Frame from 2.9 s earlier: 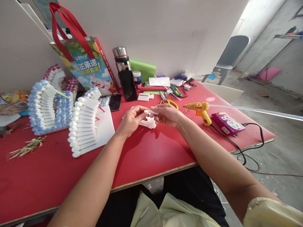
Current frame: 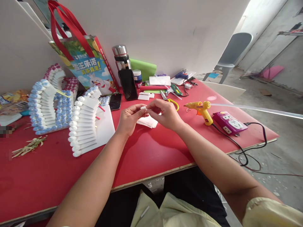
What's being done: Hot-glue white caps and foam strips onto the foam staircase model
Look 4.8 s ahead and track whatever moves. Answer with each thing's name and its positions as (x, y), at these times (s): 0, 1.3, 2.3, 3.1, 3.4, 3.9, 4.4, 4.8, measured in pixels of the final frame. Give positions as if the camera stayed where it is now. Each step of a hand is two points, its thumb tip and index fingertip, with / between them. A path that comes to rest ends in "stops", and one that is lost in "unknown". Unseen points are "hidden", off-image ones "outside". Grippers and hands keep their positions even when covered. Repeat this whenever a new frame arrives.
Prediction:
small white foam piece: (144, 108) (149, 112) (149, 114) (150, 113) (150, 113) (149, 113) (149, 114) (146, 111)
left hand: (146, 110)/(146, 107) (148, 113)/(149, 115) (148, 114)/(148, 117) (148, 115)/(149, 116) (150, 114)/(150, 115) (150, 115)/(150, 115) (152, 115)/(152, 114) (149, 112)/(149, 110)
right hand: (147, 110)/(150, 111) (153, 112)/(153, 112) (154, 115)/(152, 115) (155, 111)/(155, 110) (150, 115)/(152, 115) (151, 115)/(152, 115) (151, 117)/(153, 118) (150, 113)/(151, 116)

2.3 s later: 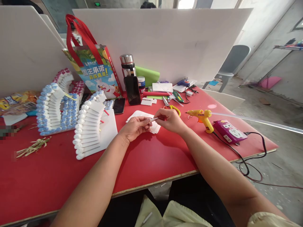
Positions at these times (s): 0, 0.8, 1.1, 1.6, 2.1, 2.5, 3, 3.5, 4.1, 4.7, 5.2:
small white foam piece: (153, 120) (154, 119) (154, 119) (152, 119) (153, 120) (150, 116) (150, 119) (149, 118) (151, 115) (151, 117) (146, 114)
left hand: (153, 120)/(152, 122) (152, 121)/(153, 121) (154, 121)/(154, 121) (154, 121)/(153, 121) (156, 121)/(155, 120) (153, 118)/(153, 116) (154, 120)/(152, 117) (154, 120)/(154, 117) (154, 116)/(155, 117) (154, 120)/(153, 117) (147, 111)/(144, 116)
right hand: (158, 121)/(155, 121) (159, 118)/(158, 116) (154, 121)/(155, 121) (154, 121)/(156, 121) (155, 123)/(156, 124) (153, 119)/(154, 122) (154, 119)/(153, 123) (153, 119)/(153, 123) (154, 117)/(156, 121) (156, 119)/(155, 124) (151, 119)/(150, 119)

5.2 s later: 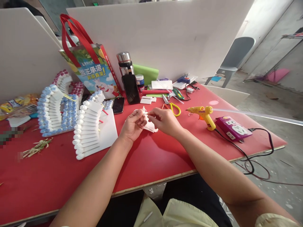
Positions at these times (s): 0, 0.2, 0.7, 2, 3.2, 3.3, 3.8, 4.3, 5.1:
small white foam piece: (144, 112) (144, 113) (149, 119) (150, 115) (148, 112) (145, 110) (144, 110) stops
yellow hot glue gun: (204, 114) (204, 114) (204, 114) (204, 114) (204, 114) (204, 114) (204, 114) (191, 113) (166, 111)
left hand: (144, 110)/(142, 115) (143, 110)/(141, 115) (149, 117)/(147, 120) (153, 116)/(152, 115) (149, 113)/(148, 111) (148, 112)/(147, 111) (146, 111)/(146, 111) (143, 112)/(144, 112) (142, 112)/(142, 112)
right hand: (149, 117)/(149, 118) (150, 114)/(149, 111) (150, 124)/(150, 121) (150, 114)/(153, 116) (149, 116)/(156, 123) (158, 122)/(167, 127) (207, 123)/(210, 127) unknown

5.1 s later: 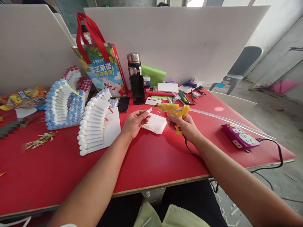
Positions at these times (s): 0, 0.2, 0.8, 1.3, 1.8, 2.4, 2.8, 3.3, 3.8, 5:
yellow hot glue gun: (176, 112) (173, 114) (171, 115) (172, 115) (171, 116) (171, 116) (172, 115) stops
right hand: (170, 115)/(171, 124) (167, 117)/(172, 127) (165, 119)/(172, 129) stops

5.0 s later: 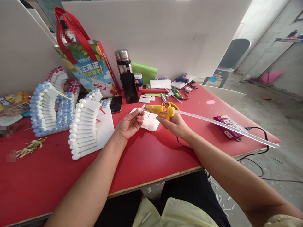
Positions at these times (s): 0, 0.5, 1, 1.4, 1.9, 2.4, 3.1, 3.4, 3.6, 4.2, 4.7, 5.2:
small white foam piece: (143, 108) (142, 109) (142, 109) (143, 109) (143, 110) (145, 111) (149, 113) (151, 114) stops
yellow hot glue gun: (163, 112) (165, 111) (164, 111) (168, 109) (193, 103) (191, 106) stops
left hand: (139, 110)/(141, 110) (139, 110)/(140, 111) (139, 110)/(140, 110) (141, 111)/(142, 111) (142, 111)/(143, 112) (144, 113)/(146, 113) (149, 115)/(151, 114) (151, 117)/(152, 116) stops
right hand: (158, 118)/(165, 125) (159, 116)/(166, 123) (158, 117)/(166, 124) (162, 112)/(164, 121) (186, 104)/(187, 109) (186, 111)/(192, 113) (156, 106)/(152, 109) (159, 111)/(156, 113) (157, 113)/(154, 114) stops

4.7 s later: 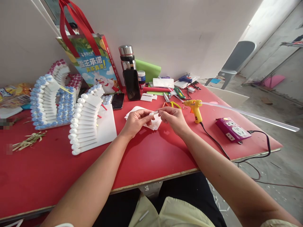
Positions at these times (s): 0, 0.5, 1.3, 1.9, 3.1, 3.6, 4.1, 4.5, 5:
left hand: (155, 115)/(156, 115) (156, 116)/(156, 115) (156, 115)/(156, 115) (156, 115)/(153, 115) (157, 116)/(150, 116) (156, 117)/(151, 117) (155, 118)/(150, 119) (155, 117)/(151, 118) (157, 116)/(155, 112)
right hand: (160, 112)/(156, 113) (159, 113)/(157, 114) (159, 114)/(157, 115) (161, 113)/(156, 115) (158, 117)/(151, 116) (155, 117)/(152, 117) (155, 118)/(152, 118) (156, 117)/(154, 117) (160, 107)/(159, 113)

